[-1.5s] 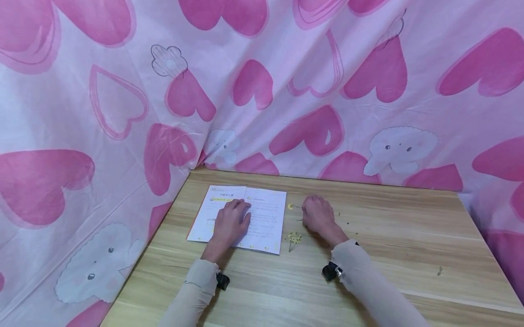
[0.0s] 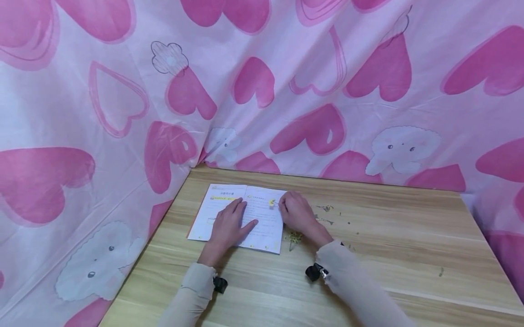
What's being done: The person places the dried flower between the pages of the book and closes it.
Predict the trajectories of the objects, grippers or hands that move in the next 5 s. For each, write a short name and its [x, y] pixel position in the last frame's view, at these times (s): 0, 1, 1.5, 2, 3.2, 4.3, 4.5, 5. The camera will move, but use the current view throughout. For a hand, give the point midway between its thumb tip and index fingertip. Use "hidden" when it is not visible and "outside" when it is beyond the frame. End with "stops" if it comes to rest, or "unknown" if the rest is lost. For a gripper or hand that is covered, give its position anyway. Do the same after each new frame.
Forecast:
yellow dried flower on thin stem: [273, 203] [255, 208] [255, 208] [255, 208] [255, 208] [255, 208] hidden hidden
left hand: [251, 213] [251, 213] [251, 213] [252, 213] [283, 235] [267, 219] [262, 218] [255, 216]
right hand: [282, 206] [262, 213] [275, 203] [282, 200] stops

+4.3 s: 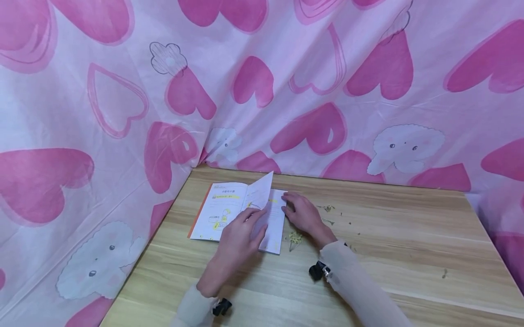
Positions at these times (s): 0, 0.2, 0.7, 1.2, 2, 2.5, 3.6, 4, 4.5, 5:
left hand: [267, 219] [261, 219] [254, 216] [233, 205] [202, 204] [197, 210] [211, 212] [245, 212] [248, 216] [248, 216]
right hand: [282, 203] [282, 203] [282, 203] [282, 203] [283, 203] [282, 203] [281, 204] [281, 204] [297, 201] [321, 208]

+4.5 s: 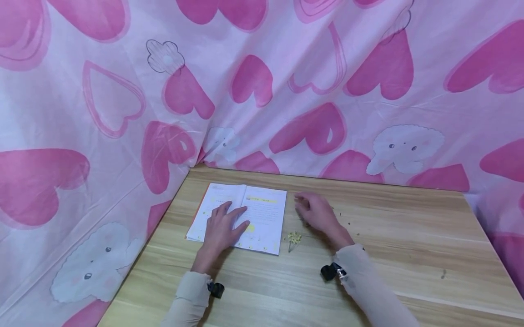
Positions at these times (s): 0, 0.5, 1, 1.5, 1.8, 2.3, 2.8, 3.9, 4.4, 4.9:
small dried bud with short stem: [326, 209] [326, 209] [326, 209] [325, 210] [321, 209] [318, 207] [295, 208] [256, 213] [259, 215] [264, 214]
right hand: [296, 201] [321, 209] [325, 210] [325, 209] [322, 210] [320, 209] [297, 208] [256, 215] [261, 209] [278, 201]

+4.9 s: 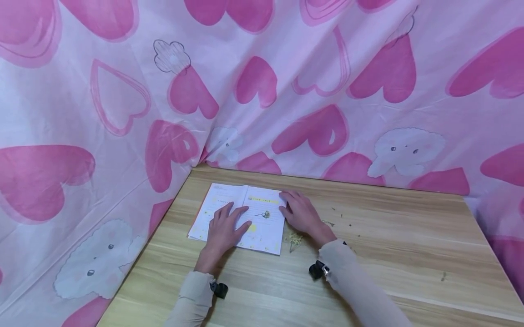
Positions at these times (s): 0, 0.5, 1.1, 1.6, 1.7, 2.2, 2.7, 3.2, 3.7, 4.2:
left hand: [249, 217] [249, 217] [272, 235] [281, 235] [281, 231] [276, 221] [256, 210] [226, 200] [209, 203] [205, 214]

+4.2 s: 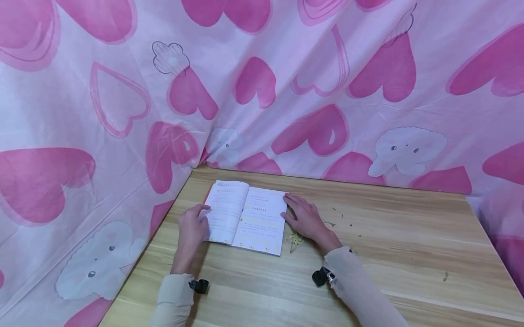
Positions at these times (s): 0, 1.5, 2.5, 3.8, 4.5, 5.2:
dried sprig with green leaves: [322, 223] [322, 223] [309, 223] [298, 220] [279, 218] [283, 211]
left hand: [205, 214] [248, 215] stops
right hand: [283, 207] [313, 205] [305, 221] [294, 215] [277, 205] [284, 196]

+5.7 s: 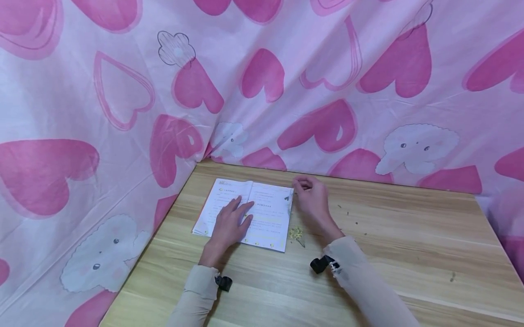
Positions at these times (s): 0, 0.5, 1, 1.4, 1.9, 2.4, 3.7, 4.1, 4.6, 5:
dried sprig with green leaves: [288, 198] [269, 206] [270, 206] [276, 207] [276, 207] [276, 207] [276, 207] [276, 207] [276, 207] hidden
right hand: [294, 182] [280, 195] [280, 198] [289, 194] [290, 197] [290, 198] [292, 194] [288, 199] stops

